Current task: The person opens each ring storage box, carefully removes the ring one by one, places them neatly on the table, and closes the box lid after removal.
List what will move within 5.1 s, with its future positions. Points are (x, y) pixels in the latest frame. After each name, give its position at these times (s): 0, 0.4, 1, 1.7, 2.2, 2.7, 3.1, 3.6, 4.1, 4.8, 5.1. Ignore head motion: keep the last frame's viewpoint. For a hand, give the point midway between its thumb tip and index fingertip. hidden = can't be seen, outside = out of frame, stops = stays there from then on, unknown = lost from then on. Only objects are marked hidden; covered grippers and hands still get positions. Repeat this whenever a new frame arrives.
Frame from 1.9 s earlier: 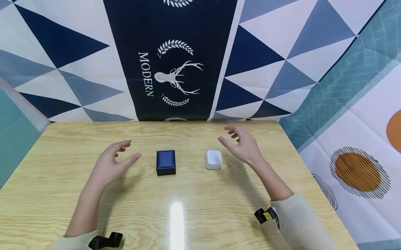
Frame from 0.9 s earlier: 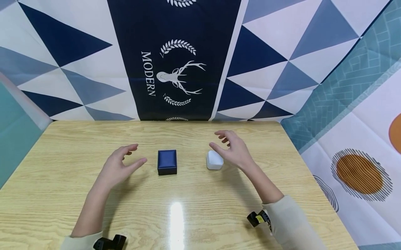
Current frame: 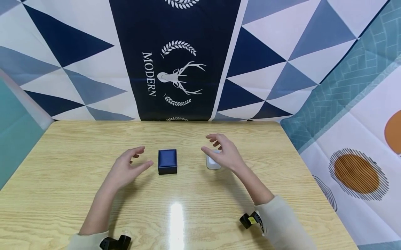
left hand: (155, 154) (157, 155) (162, 158) (166, 159) (167, 161) (168, 162) stops
right hand: (211, 143) (204, 146) (195, 150) (185, 156) (180, 159) (178, 160) (175, 161) (173, 161) stops

